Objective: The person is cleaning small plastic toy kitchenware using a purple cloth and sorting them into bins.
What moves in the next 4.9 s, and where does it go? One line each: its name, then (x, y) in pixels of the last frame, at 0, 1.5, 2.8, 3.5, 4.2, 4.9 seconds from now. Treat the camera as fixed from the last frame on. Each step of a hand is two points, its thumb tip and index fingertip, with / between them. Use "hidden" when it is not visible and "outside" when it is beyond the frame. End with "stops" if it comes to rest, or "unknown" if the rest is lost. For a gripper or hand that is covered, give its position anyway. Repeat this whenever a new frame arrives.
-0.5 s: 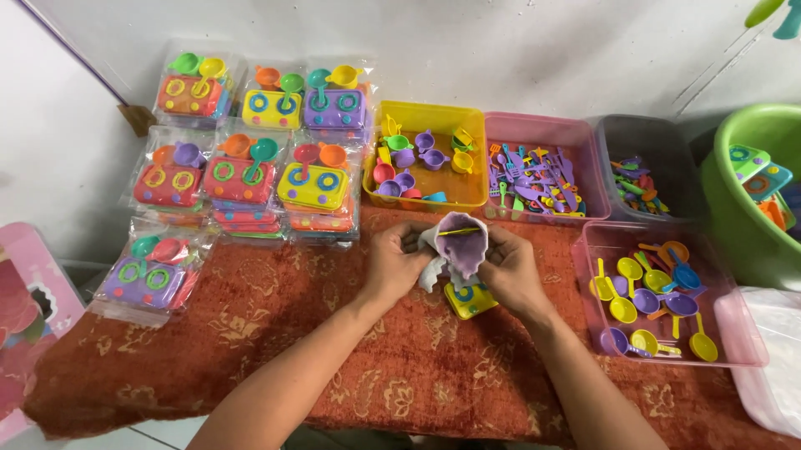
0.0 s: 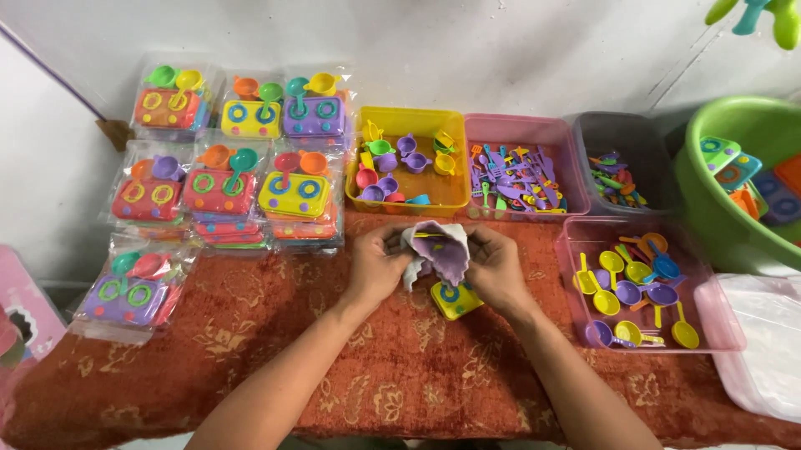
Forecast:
purple and white cloth: (437, 251) (414, 237) (397, 244) (386, 243) (427, 231) (425, 249)
bunch of yellow toy utensils: (431, 235) (485, 223) (473, 297) (473, 297) (473, 297) hidden
small purple toy cup: (387, 161) (387, 161) (387, 140) (389, 231) (425, 225) (436, 239)
left hand: (417, 250)/(416, 227) (386, 203)/(387, 222) (396, 255)/(382, 244) (373, 218)/(381, 222) (441, 232)/(430, 231) (393, 216)/(424, 220)
right hand: (443, 259)/(448, 238) (497, 222)/(493, 215) (390, 154)/(394, 142) (407, 234)/(401, 213) (466, 238)/(458, 221) (443, 252)/(440, 243)

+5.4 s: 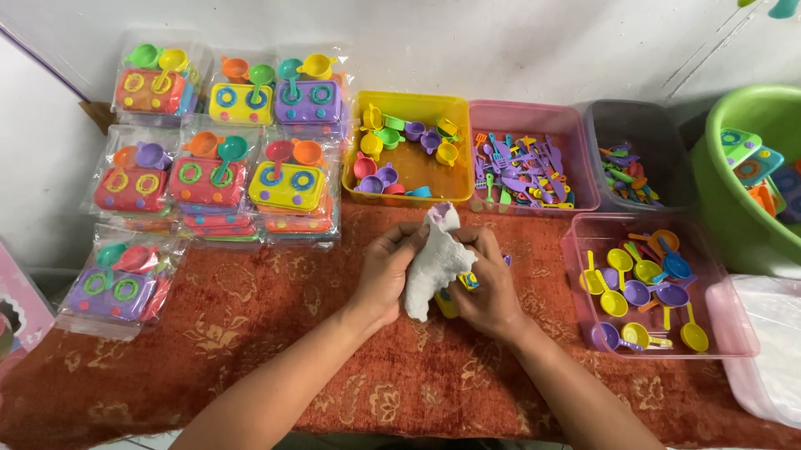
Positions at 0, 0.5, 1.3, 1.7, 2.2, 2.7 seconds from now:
right hand: (451, 271)/(444, 260) (460, 246)/(464, 241) (462, 264)/(460, 241) (446, 259)/(457, 249) (443, 255)/(460, 244) (445, 253)/(463, 230)

